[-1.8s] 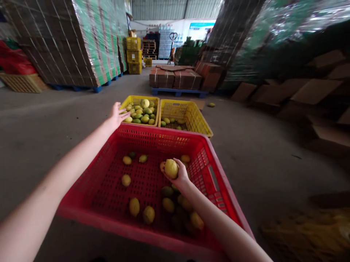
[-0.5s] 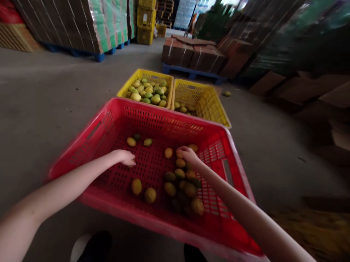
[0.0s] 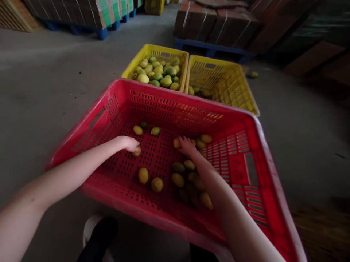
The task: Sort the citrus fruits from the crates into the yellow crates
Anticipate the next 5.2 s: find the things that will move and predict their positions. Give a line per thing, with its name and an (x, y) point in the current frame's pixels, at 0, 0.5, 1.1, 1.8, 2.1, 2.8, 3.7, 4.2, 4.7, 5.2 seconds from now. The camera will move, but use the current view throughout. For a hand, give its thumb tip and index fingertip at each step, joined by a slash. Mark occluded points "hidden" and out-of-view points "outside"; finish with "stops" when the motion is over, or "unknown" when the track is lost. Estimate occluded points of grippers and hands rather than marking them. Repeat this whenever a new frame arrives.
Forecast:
yellow lemon: (177, 143) (165, 142) (157, 136) (154, 134) (154, 134) (169, 146) (172, 148) (168, 134) (188, 128) (184, 136)
green lemon: (178, 167) (178, 167) (178, 167) (176, 165) (176, 160) (186, 146) (183, 151) (190, 148) (216, 134) (210, 142)
left hand: (139, 151)/(137, 150) (150, 152)/(154, 138) (163, 147)/(160, 135) (162, 143)/(156, 136) (160, 143)/(154, 134) (173, 158)/(174, 139) (170, 142)/(169, 141) (174, 122)/(174, 127) (182, 116)/(188, 110) (178, 123)/(188, 116)
right hand: (179, 149)/(177, 139) (164, 143)/(164, 139) (163, 133)/(155, 142) (176, 171)/(175, 169) (179, 165)/(174, 156) (176, 152)/(183, 135) (185, 138)/(176, 147) (197, 134)/(187, 142) (227, 122)/(217, 120) (220, 129)/(214, 128)

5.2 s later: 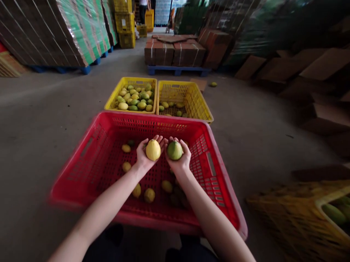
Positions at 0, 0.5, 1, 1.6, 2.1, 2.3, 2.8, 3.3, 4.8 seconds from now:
yellow lemon: (153, 150) (157, 153) (159, 154) (161, 149) (173, 151) (171, 153) (170, 157) (170, 151) (175, 153)
green lemon: (174, 150) (169, 151) (147, 146) (146, 144) (149, 148) (152, 151) (150, 155) (150, 149) (147, 167)
left hand: (150, 140)/(156, 134) (156, 143)/(160, 139) (143, 135)/(149, 137) (136, 127)/(148, 137) (146, 138)/(150, 134) (147, 140)/(152, 137) (148, 140)/(149, 144) (147, 140)/(149, 137) (153, 164)/(158, 167)
right hand: (177, 140)/(174, 140) (175, 140)/(167, 141) (147, 160)/(155, 145) (150, 154)/(157, 140) (176, 142)/(173, 139) (176, 142)/(172, 141) (175, 138)/(167, 145) (173, 141)/(170, 139) (181, 145)/(180, 142)

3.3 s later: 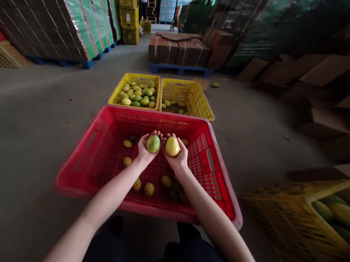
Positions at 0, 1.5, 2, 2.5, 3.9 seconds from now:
green lemon: (153, 143) (149, 161) hidden hidden hidden
left hand: (151, 135)/(153, 131) (155, 159)/(159, 162) (136, 129)/(139, 132) (139, 169)/(138, 169) (128, 148)/(126, 147)
right hand: (177, 137)/(173, 135) (183, 141)/(183, 138) (179, 142)/(177, 138) unknown

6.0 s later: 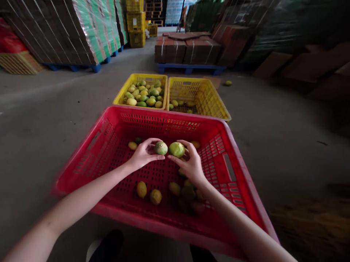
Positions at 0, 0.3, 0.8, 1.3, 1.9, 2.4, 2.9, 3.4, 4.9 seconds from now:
yellow-green lemon: (177, 149) (179, 147) (175, 152) (177, 152) (172, 158) (176, 151) (176, 151) (172, 149) (173, 150)
left hand: (166, 159)/(162, 143) (166, 160)/(162, 146) (165, 159)/(161, 144) (165, 160)/(165, 147) (158, 142)/(160, 151) (166, 157)/(156, 144) (164, 159)/(158, 144) (154, 144)/(157, 141) (156, 146)/(158, 142)
right hand: (168, 156)/(176, 143) (184, 142)/(178, 145) (171, 157)/(175, 145) (175, 156)/(176, 147) (171, 148)/(171, 152) (168, 154)/(181, 147) (170, 156)/(180, 145) (176, 150)/(175, 144) (175, 154)/(173, 147)

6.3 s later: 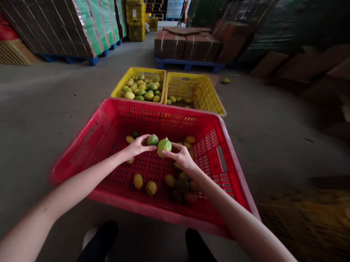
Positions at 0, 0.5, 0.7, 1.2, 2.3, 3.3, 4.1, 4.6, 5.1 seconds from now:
yellow-green lemon: (164, 148) (168, 143) (176, 148) (178, 149) (181, 120) hidden hidden hidden hidden
small green lime: (153, 140) (153, 137) (150, 150) (152, 121) hidden hidden hidden hidden hidden
large bumpy yellow-green lemon: hidden hidden hidden hidden hidden hidden (169, 155) (182, 146) (179, 146)
left hand: (157, 148)/(156, 138) (158, 144)/(157, 130) (155, 145)/(156, 147) (155, 119)/(155, 122) (132, 153)/(131, 152) (133, 154)/(130, 152) (135, 173)/(137, 171) (144, 191)/(156, 195) (137, 181)/(143, 182)
right hand: (160, 153)/(162, 144) (166, 145)/(167, 138) (175, 137)/(171, 140) (177, 139)/(174, 141) (184, 119)/(179, 118) (178, 145)/(178, 144) (165, 144)/(162, 151) (184, 134)/(176, 138) (180, 138)/(174, 139)

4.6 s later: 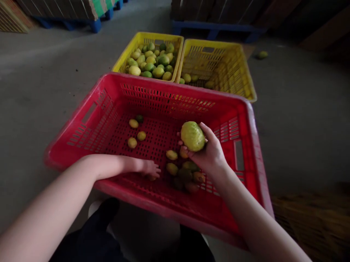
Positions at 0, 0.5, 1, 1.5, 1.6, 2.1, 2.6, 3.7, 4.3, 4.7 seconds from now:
large bumpy yellow-green lemon: (192, 136) (189, 135) (182, 139) (180, 134) (181, 133) (181, 135) (184, 132) (176, 130) (176, 141) (180, 144)
yellow lemon: (139, 166) (138, 167) (162, 127) (161, 134) (162, 132) (161, 130) (162, 129) (158, 125) (153, 135) (153, 135)
left hand: (146, 175)/(158, 180) (139, 166)/(145, 167) (165, 135)/(163, 123) (168, 142)/(166, 133) (168, 144)/(166, 130) (166, 142)/(167, 122) (166, 141)/(167, 119) (152, 121)/(159, 119) (154, 123)/(159, 127) (154, 124)/(158, 129)
right hand: (197, 122)/(186, 126) (191, 126)/(183, 127) (181, 130)/(178, 134) (184, 127)/(177, 133) (182, 130)/(177, 132) (170, 145)/(186, 127) (170, 142)/(187, 126) (178, 138)/(183, 126) (180, 132)/(175, 133) (183, 131)/(178, 134)

